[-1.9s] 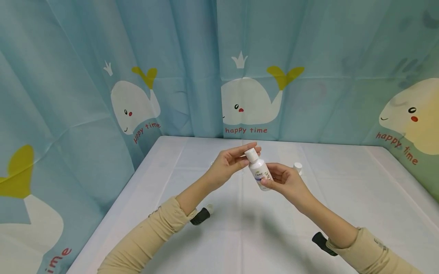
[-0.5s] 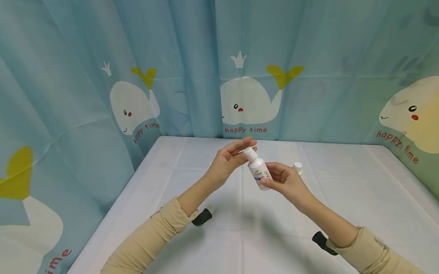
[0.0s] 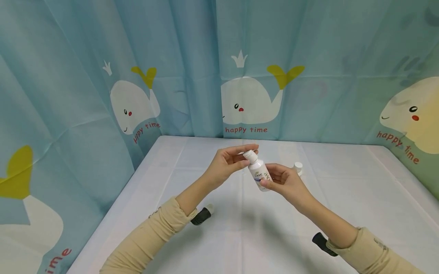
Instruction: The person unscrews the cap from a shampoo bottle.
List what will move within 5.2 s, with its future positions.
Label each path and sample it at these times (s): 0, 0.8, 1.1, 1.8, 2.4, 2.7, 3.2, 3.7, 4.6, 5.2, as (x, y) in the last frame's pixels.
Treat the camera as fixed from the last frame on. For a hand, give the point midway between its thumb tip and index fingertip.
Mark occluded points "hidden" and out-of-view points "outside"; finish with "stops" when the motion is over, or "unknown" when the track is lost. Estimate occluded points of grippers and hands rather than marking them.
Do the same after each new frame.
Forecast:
white screw cap: (251, 156) (247, 155) (248, 156) (249, 157) (246, 154) (244, 155) (244, 156) (242, 160) (245, 184) (252, 204)
left hand: (253, 154) (249, 154) (250, 150) (251, 154) (248, 154) (249, 154) (245, 155) (242, 160) (248, 185) (255, 207)

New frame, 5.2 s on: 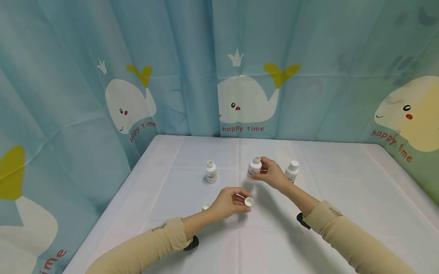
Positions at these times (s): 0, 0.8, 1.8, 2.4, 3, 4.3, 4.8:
small white shampoo bottle: (254, 169) (249, 171) stops
left hand: (251, 205) (255, 212) (252, 213) (251, 214) (251, 214) (252, 199) (253, 188)
right hand: (252, 170) (248, 171) (246, 172) (246, 174) (246, 175) (254, 177) (265, 184)

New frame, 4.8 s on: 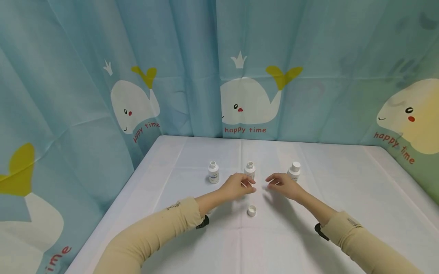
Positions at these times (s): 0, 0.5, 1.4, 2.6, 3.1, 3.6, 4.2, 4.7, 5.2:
white shampoo bottle with blue band: (294, 173) (294, 173) (294, 173) (292, 176) (293, 175) (295, 173) (299, 164) (298, 159) (294, 156)
white screw cap: (296, 165) (296, 165) (296, 165) (296, 165) (297, 165) (298, 162) (300, 153) (296, 146) (290, 141)
left hand: (255, 188) (264, 181) (287, 166) (301, 164) (301, 166) (302, 162) (305, 153) (301, 145) (294, 138)
right hand: (267, 185) (282, 190) (302, 191) (294, 178) (292, 177) (294, 174) (299, 165) (297, 161) (292, 157)

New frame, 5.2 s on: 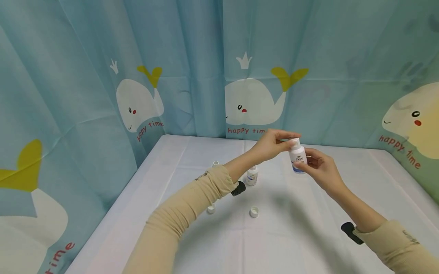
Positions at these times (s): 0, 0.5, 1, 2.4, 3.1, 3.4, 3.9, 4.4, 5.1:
white shampoo bottle with blue band: (298, 158) (285, 164) (276, 172) (269, 174) (269, 169) (269, 169) (268, 167) (268, 171) (267, 172)
white screw cap: (295, 142) (280, 149) (270, 155) (262, 157) (264, 153) (262, 151) (260, 147) (262, 154) (259, 153)
left hand: (299, 140) (283, 146) (273, 152) (265, 156) (268, 155) (267, 152) (265, 144) (262, 151) (261, 153)
right hand: (296, 158) (282, 165) (273, 172) (266, 172) (265, 170) (264, 168) (265, 164) (265, 168) (265, 169)

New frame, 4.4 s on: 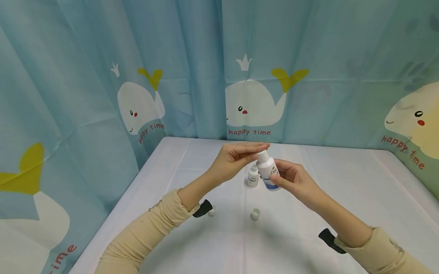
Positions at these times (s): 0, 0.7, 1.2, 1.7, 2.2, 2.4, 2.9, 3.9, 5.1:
white screw cap: (262, 155) (259, 154) (259, 153) (261, 160) (258, 160) stops
left hand: (262, 152) (261, 155) (263, 152) (262, 159) (262, 162) (261, 164) (259, 155) (259, 163) (256, 158)
right hand: (266, 169) (265, 170) (265, 170) (266, 174) (266, 177) stops

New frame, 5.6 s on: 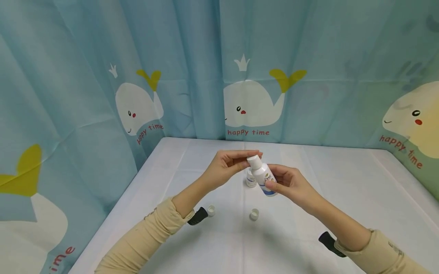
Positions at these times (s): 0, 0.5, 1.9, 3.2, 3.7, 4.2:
left hand: (255, 159) (255, 159) (257, 150) (257, 159) (257, 154) (251, 151)

